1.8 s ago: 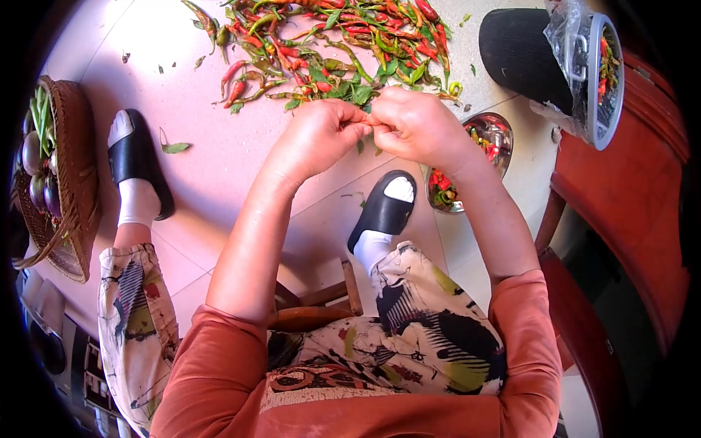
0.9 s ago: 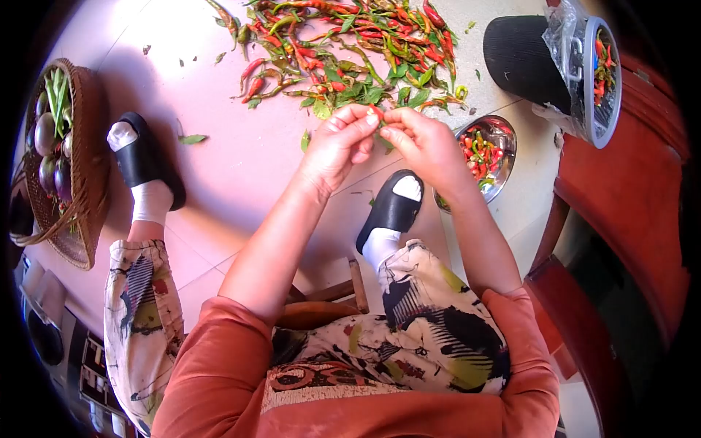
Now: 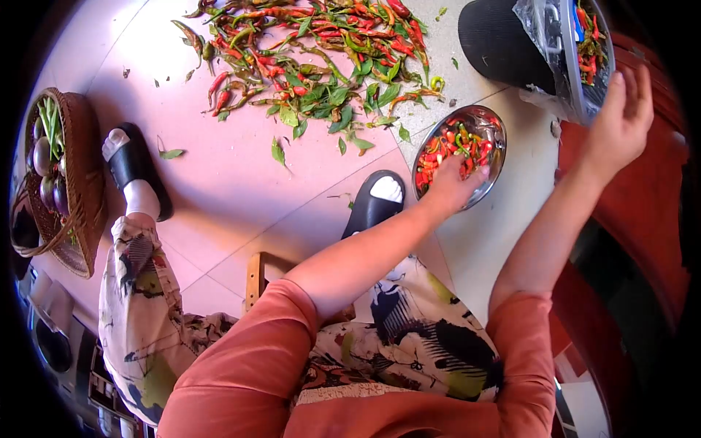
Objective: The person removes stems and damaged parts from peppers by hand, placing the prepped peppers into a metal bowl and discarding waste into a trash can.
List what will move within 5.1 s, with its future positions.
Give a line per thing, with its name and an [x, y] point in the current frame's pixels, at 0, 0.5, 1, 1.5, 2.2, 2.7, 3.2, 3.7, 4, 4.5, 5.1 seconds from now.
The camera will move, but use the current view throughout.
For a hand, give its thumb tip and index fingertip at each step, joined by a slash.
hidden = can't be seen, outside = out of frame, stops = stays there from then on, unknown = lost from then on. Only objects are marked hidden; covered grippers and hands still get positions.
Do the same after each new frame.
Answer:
long green chili pepper: hidden hidden [346, 119] [343, 153] [416, 144] [503, 178] [400, 110] [268, 143] [249, 104] hidden hidden
left hand: [483, 174]/[471, 163] [357, 138]/[366, 142] [317, 89]/[334, 79] [347, 117]/[355, 124] [388, 178]/[387, 163] [474, 226]/[460, 197] [375, 142]/[354, 153] [264, 160]/[285, 126] [245, 126]/[266, 93] [284, 127]/[309, 116] [214, 83]/[214, 78]
right hand: [617, 74]/[634, 67] [339, 76]/[342, 64] [361, 124]/[346, 119] [372, 133]/[359, 130] [402, 162]/[397, 162] [519, 187]/[508, 171] [388, 144]/[388, 135] unknown

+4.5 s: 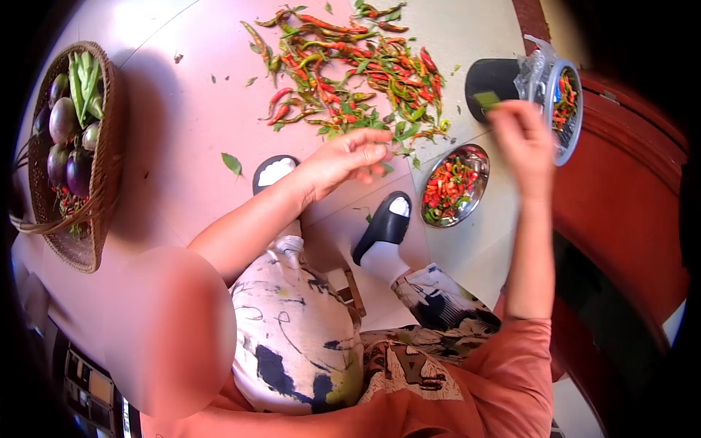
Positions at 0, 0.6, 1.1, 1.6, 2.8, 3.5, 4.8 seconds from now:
red chili pepper with withered tip: [279, 114] [291, 111] [303, 108] [312, 113] [309, 115] hidden hidden
small red chili pepper: [277, 97] [277, 97] [277, 97] [277, 97] [277, 97] [277, 97] [315, 111]
left hand: [384, 149]/[388, 144] [281, 95]/[280, 91] [303, 106]/[299, 105] [300, 98]/[310, 91] [297, 107]/[304, 111] [266, 134]/[268, 125] [303, 100]/[320, 103]
right hand: [500, 115]/[501, 111] [322, 91]/[319, 85] [312, 96]/[312, 97] [346, 102]/[336, 102] [314, 117]/[311, 116] [575, 104]/[594, 100] [337, 81]/[335, 79]

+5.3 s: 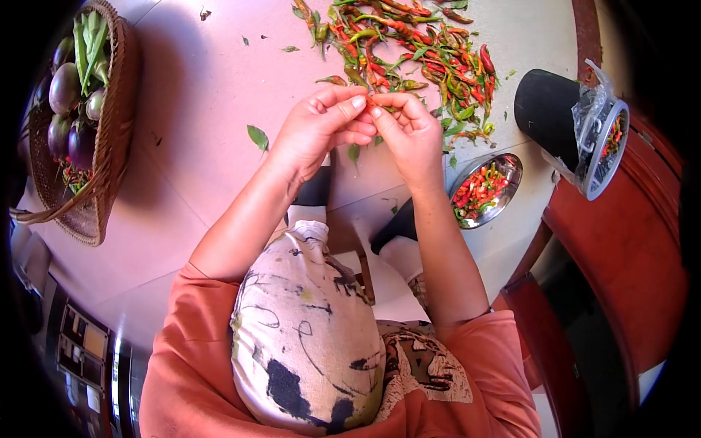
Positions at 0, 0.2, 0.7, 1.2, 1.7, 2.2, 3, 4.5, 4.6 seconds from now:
small red chili pepper: [368, 104] [368, 114] [343, 120] hidden hidden hidden hidden hidden hidden
thin green-brown chili pepper: [335, 97] [335, 97] [335, 97] [338, 96] [349, 104] [358, 125] [327, 118] hidden hidden
plump olive-green chili pepper: [355, 76] [355, 76] [355, 76] [355, 76] [355, 76] [355, 76] [355, 76] [369, 105] [369, 105]
left hand: [358, 97]/[367, 96] [362, 109]/[368, 109] [332, 117]/[346, 121] [324, 114]/[327, 123] [349, 117]/[350, 112] [343, 132]/[348, 120] [330, 121]/[332, 117] [368, 88]/[383, 91] [372, 87]/[382, 94]
right hand: [377, 108]/[376, 101] [372, 119]/[371, 113] [386, 134]/[383, 128] [350, 99]/[354, 91] [357, 109]/[355, 105] [358, 132]/[359, 125] [353, 125]/[343, 128] [398, 86]/[388, 80] [394, 87]/[387, 86]

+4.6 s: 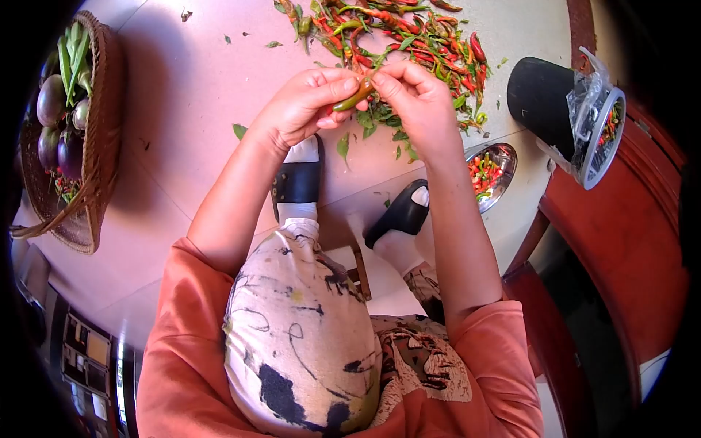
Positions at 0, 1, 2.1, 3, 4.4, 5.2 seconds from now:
long orange-green chili pepper: hidden hidden hidden hidden [396, 58] [361, 75]
left hand: [354, 79]/[366, 86] [333, 93]/[362, 79] [349, 92]/[368, 81] [319, 88]/[329, 89] [386, 93]/[376, 79] [363, 62]/[369, 76]
right hand: [377, 78]/[370, 77] [607, 128]/[608, 121] [377, 107]/[377, 98] [624, 121]/[629, 114] [395, 67]/[385, 53] [374, 91]/[366, 104]

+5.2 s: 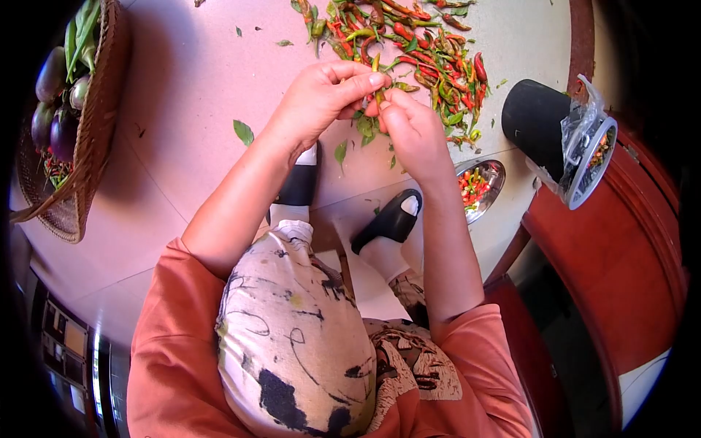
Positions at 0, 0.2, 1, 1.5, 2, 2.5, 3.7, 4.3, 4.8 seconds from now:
long orange-green chili pepper: [378, 88] [375, 90] [378, 110] [376, 119] [365, 122] [357, 104] [391, 149] hidden hidden
left hand: [383, 76]/[385, 89] [376, 78]/[381, 91] [368, 104]/[381, 102] [371, 116]/[382, 118] [354, 128]/[365, 123] [354, 107]/[361, 109] [398, 153]/[402, 162] [316, 82]/[325, 103] [302, 82]/[314, 96]
right hand: [387, 105]/[377, 116] [384, 106]/[373, 116] [413, 97]/[409, 89] [398, 120]/[387, 109] [439, 112]/[437, 99] [359, 130]/[363, 127] [403, 202]/[404, 201] [534, 105]/[536, 95] [355, 76]/[350, 70]

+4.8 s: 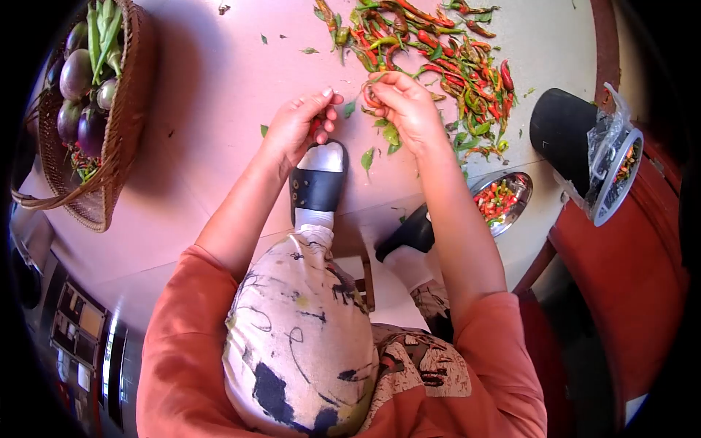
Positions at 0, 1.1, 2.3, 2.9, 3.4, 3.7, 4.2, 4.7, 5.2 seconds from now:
small curved brownish chili pepper: [371, 90] [382, 129] [360, 106] hidden hidden hidden hidden hidden hidden
orange-red chili pepper: hidden hidden hidden hidden [428, 116] [414, 127] [509, 122] hidden hidden
left hand: [326, 90]/[338, 104] [375, 114]/[390, 119] [353, 95]/[370, 98] [350, 100]/[365, 111] [370, 110]/[374, 122] [393, 128]/[394, 134] [379, 115]/[384, 125] [363, 106]/[372, 128] [376, 116]/[383, 125]
right hand: [378, 85]/[373, 79] [426, 117]/[415, 113] [488, 129]/[498, 119] [424, 117]/[425, 108] [422, 125]/[426, 116] [431, 131]/[424, 115] [510, 135]/[516, 122] [445, 114]/[450, 107] [427, 123]/[428, 107]

